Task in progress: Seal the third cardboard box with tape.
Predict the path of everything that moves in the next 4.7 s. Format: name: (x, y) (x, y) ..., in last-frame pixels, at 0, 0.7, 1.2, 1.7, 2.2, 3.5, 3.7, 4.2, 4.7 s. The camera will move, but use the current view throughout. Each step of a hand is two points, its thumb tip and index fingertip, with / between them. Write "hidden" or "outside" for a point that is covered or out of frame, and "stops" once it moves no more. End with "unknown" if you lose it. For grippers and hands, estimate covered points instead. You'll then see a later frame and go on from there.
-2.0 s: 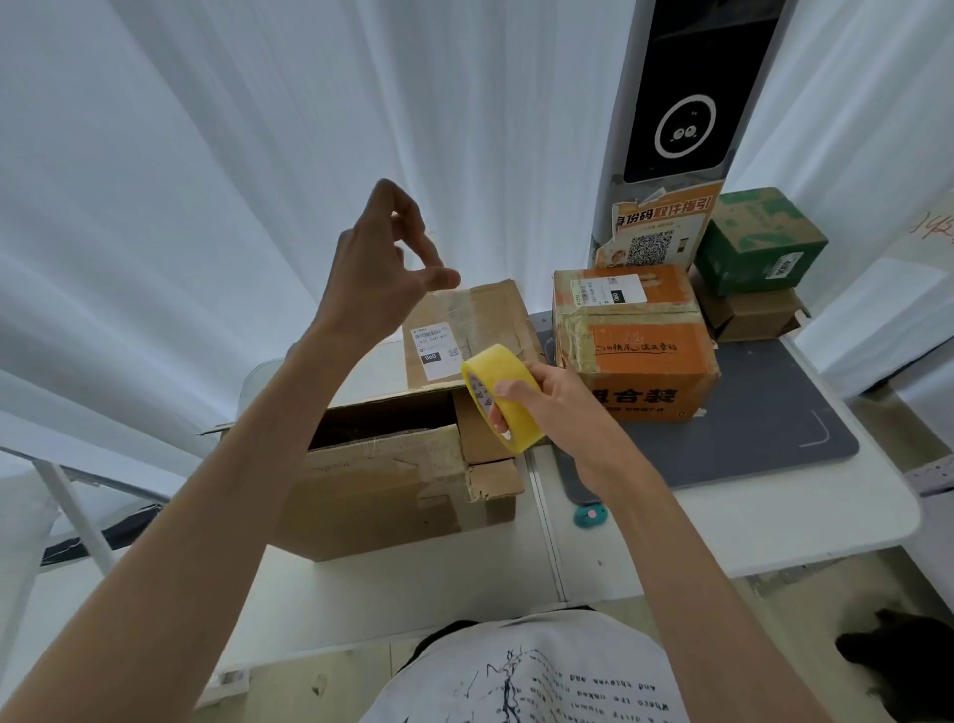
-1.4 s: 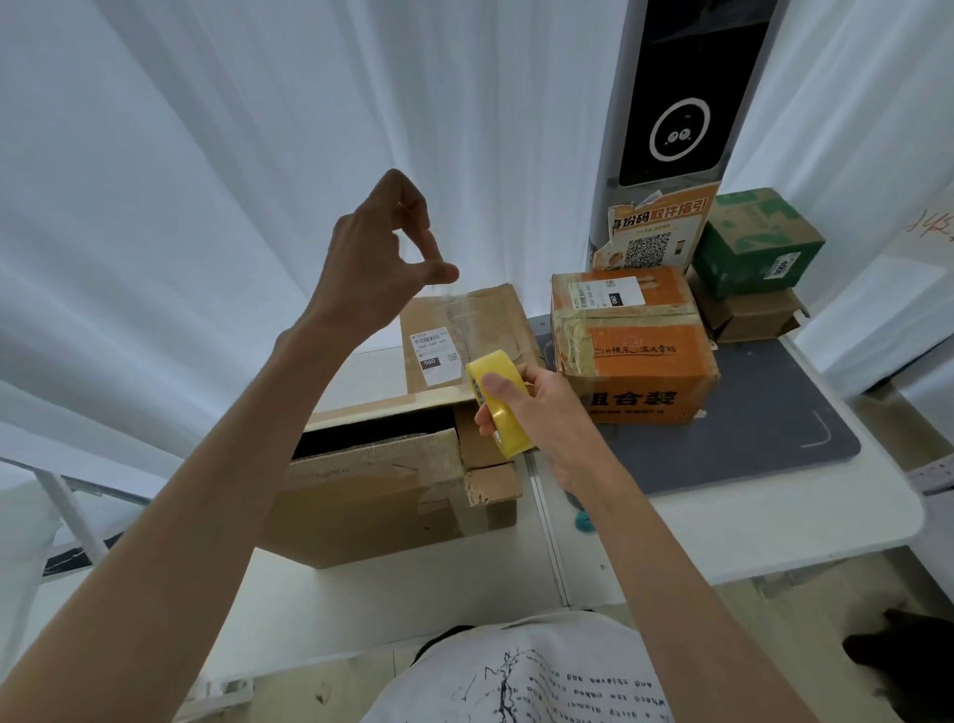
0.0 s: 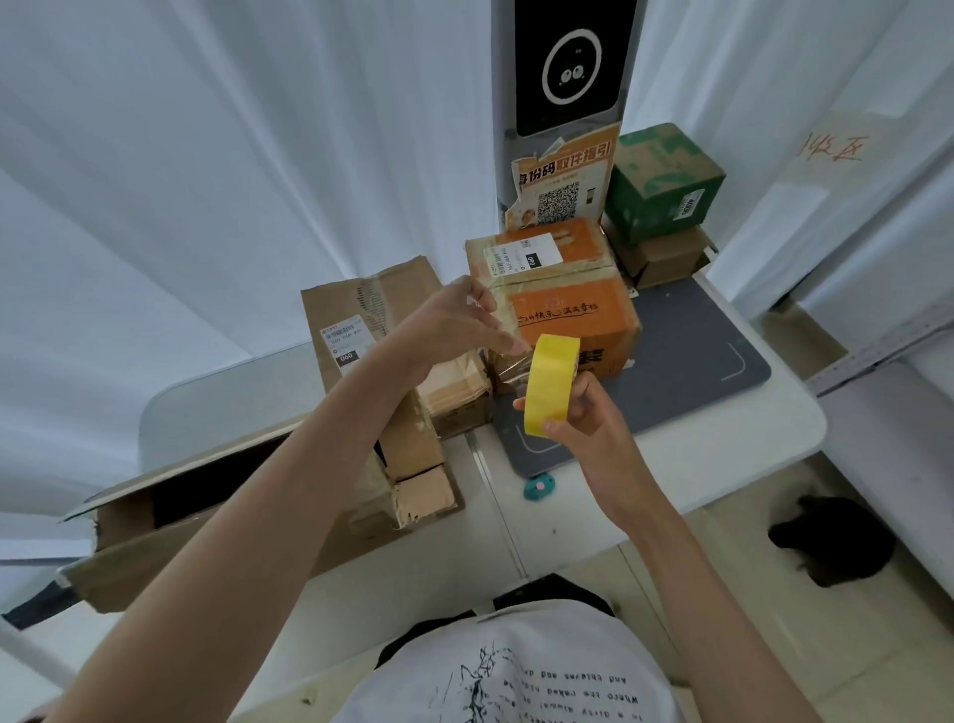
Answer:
yellow tape roll: (550, 385) (561, 413) (564, 420) (544, 454) stops
long brown cardboard box: (268, 499) (268, 499) (268, 499) (268, 499) (268, 499) (263, 529) (265, 524) (272, 516) (276, 517)
left hand: (514, 352)/(492, 314) (495, 316)/(458, 301) (394, 308)/(393, 296) (314, 345)/(308, 318) (303, 397)/(304, 362) (390, 452)/(381, 455) (380, 446)/(374, 447) (352, 454)/(372, 452) (360, 441)/(362, 448)
right hand: (538, 423)/(545, 396) (548, 431)/(555, 415) (549, 438)/(549, 437) (382, 343)/(354, 384) (341, 403)/(340, 402) (379, 477)/(371, 461) (378, 469)/(365, 456) (386, 470)/(365, 460) (386, 467)/(369, 451)

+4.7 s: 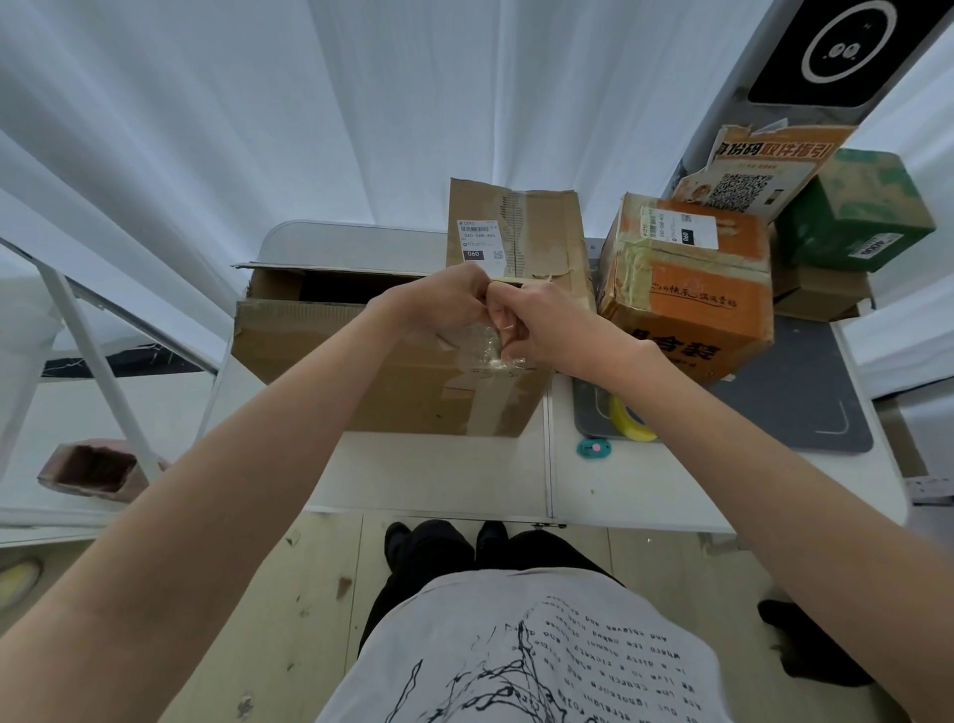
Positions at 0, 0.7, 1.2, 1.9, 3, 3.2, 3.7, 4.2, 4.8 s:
yellow tape roll: (635, 417) (635, 417) (635, 417) (635, 417) (635, 417) (635, 417) (635, 417) (635, 417) (646, 401)
left hand: (490, 319)/(488, 327) (484, 317)/(480, 328) (486, 320)/(499, 327) (512, 371)/(502, 344) (512, 325)/(506, 325) (506, 343)/(502, 340) (518, 366)/(505, 356) (526, 361)/(514, 347) (515, 380)/(519, 332)
right hand: (506, 350)/(505, 326) (506, 346)/(495, 320) (511, 355)/(485, 297) (504, 326)/(497, 309) (511, 334)/(508, 327) (505, 336)/(505, 328) (504, 366)/(511, 353) (516, 362)/(521, 350) (635, 418)/(641, 407)

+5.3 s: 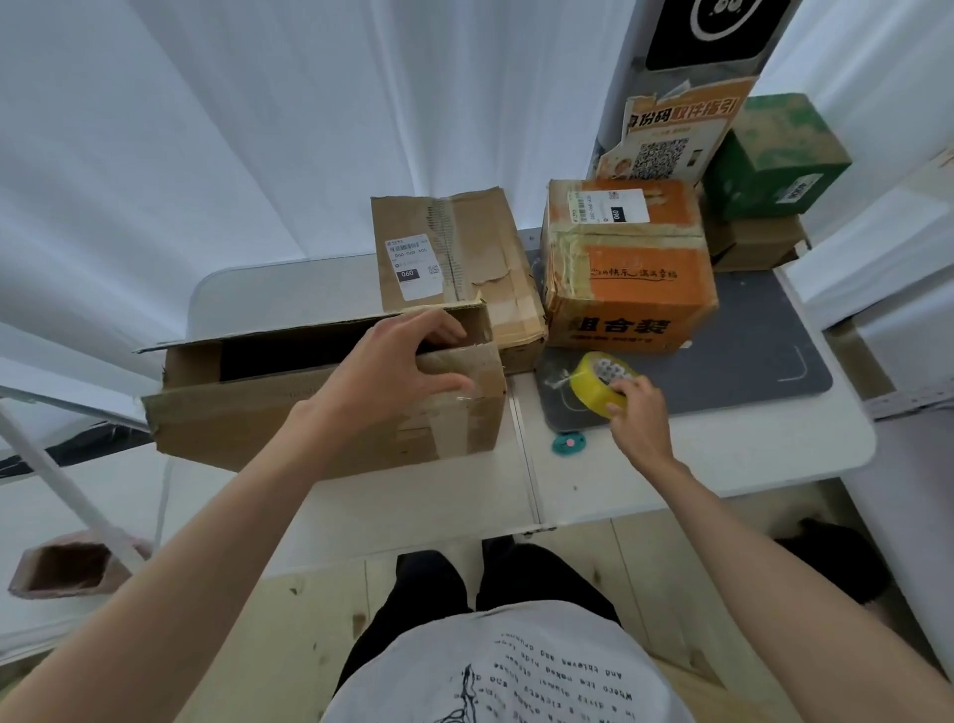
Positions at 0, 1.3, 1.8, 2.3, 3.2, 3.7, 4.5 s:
yellow tape roll: (602, 383) (212, 166) (148, 151) (158, 214) (189, 276) (194, 337) (218, 318)
long brown cardboard box: (328, 394) (344, 404) (344, 404) (344, 404) (344, 404) (334, 407) (342, 402)
left hand: (478, 386)/(466, 340) (137, 153)/(148, 144) (58, 142)/(71, 125) (101, 208)/(112, 221) (32, 242)/(35, 224) (22, 306)/(44, 307) (76, 291)/(89, 298)
right hand: (617, 407)/(612, 391) (334, 206)/(318, 186) (300, 184)/(277, 167) (267, 258)/(290, 200) (295, 297)/(300, 240) (291, 310)/(269, 261) (279, 270)/(302, 282)

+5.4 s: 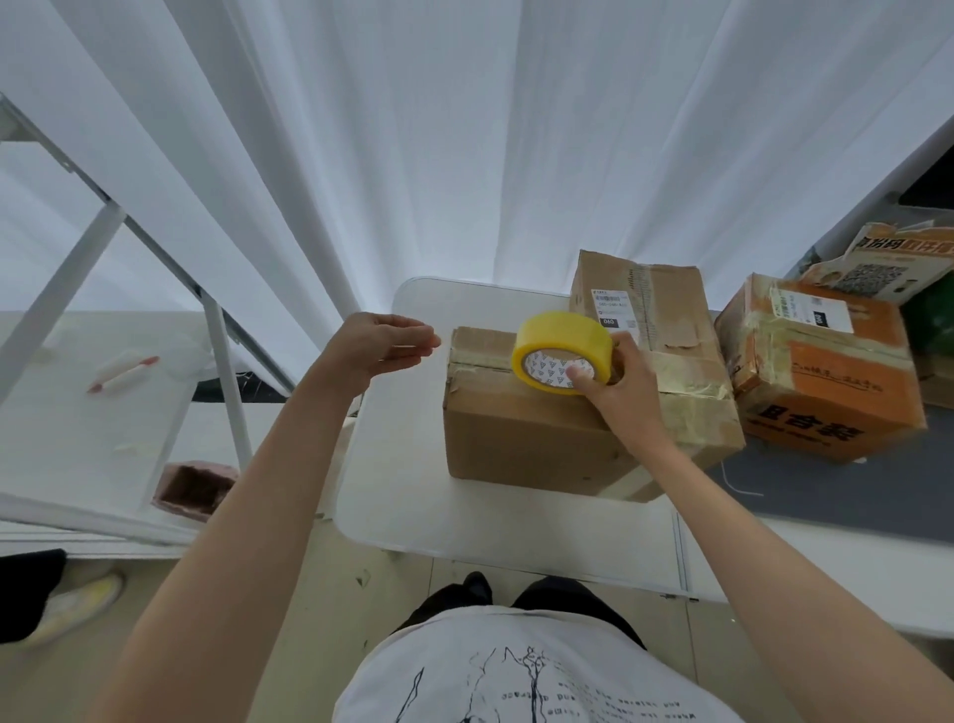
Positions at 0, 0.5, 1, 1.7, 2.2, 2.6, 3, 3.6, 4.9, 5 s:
yellow tape roll: (562, 353) (554, 356) (547, 358) (536, 360) (532, 361) (534, 355) (536, 350) (533, 348) (605, 359) (604, 360)
left hand: (431, 330)/(429, 332) (437, 350)/(436, 351) (433, 361)/(435, 362) (416, 352)/(421, 356) (431, 372)/(434, 376) (448, 367)/(440, 369) (456, 375)/(455, 380) (463, 334)/(454, 347) (519, 411)/(477, 343) (524, 414)/(484, 346)
right hand: (571, 366)/(594, 354) (572, 361)/(589, 346) (565, 367)/(583, 342) (552, 368)/(570, 340) (549, 372)/(562, 340) (553, 365)/(567, 338) (559, 358)/(581, 341) (547, 358)/(574, 354) (610, 365)/(636, 355) (611, 361)/(633, 355)

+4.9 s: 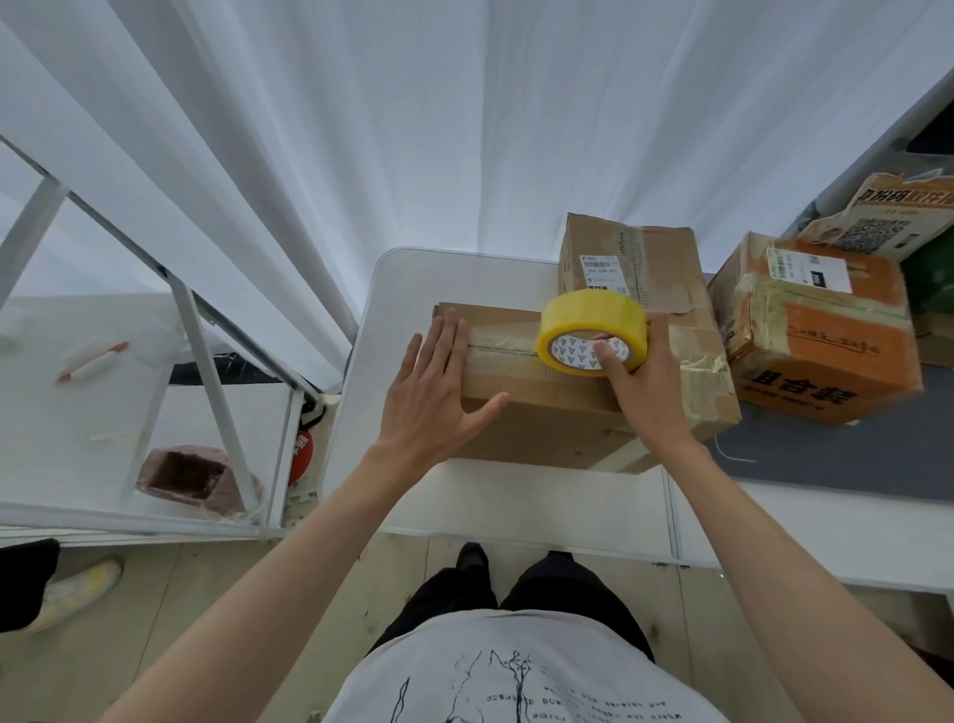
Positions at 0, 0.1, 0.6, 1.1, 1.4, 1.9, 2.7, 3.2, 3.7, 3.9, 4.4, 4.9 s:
yellow tape roll: (592, 332) (591, 334) (584, 331) (572, 327) (663, 331) (679, 336) (670, 333) (665, 338) (771, 359) (771, 357) (750, 343) (797, 378)
left hand: (502, 391)/(456, 320) (508, 394)/(463, 322) (544, 408)/(497, 326) (549, 407)/(512, 328) (546, 407)/(510, 328) (555, 414)/(534, 323) (610, 426)/(599, 328) (619, 426)/(597, 334) (627, 428)/(623, 335) (660, 429)/(640, 334) (707, 428)/(669, 335) (696, 427)/(679, 346)
right hand: (597, 339)/(625, 327) (599, 334)/(622, 327) (587, 341)/(615, 323) (584, 334)/(604, 313) (693, 342)/(688, 310) (697, 334)/(699, 327) (676, 335)/(705, 291) (687, 347)/(689, 317) (782, 359)/(786, 323) (755, 366)/(781, 341) (747, 349)/(751, 333) (797, 392)/(800, 375)

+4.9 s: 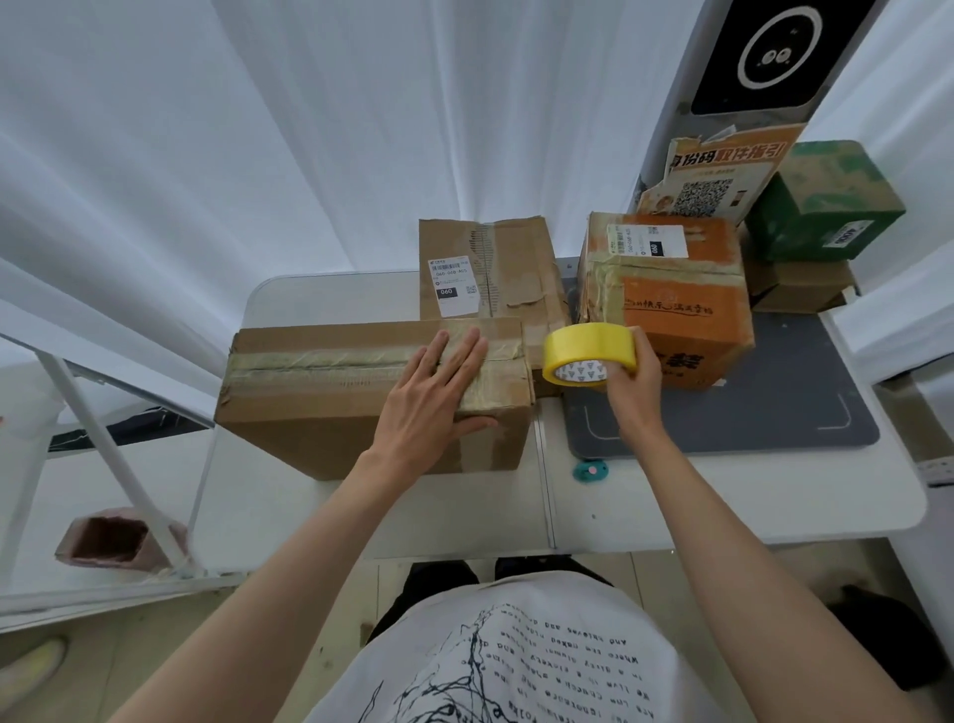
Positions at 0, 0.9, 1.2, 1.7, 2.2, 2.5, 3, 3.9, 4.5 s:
yellow tape roll: (589, 355) (570, 364) (570, 364) (570, 364) (568, 367) (562, 362) (585, 356) (569, 364) (618, 368)
small teal cutter: (590, 470) (583, 477) (581, 479) (555, 459) (566, 420) (574, 367) (546, 347) (592, 407) (641, 382)
left hand: (497, 420)/(476, 340) (495, 417)/(474, 339) (496, 414)/(474, 338) (496, 415)/(475, 338) (557, 326)/(555, 321) (580, 345)/(557, 357) (566, 340)/(559, 355) (582, 342)/(572, 348) (551, 346)/(535, 350)
right hand: (608, 366)/(604, 350) (592, 473)/(585, 469) (585, 482)/(598, 475) (549, 462)/(556, 459) (568, 421)/(550, 421) (570, 364)/(570, 381) (546, 345)/(562, 332) (579, 411)/(588, 406) (607, 359)/(623, 377)

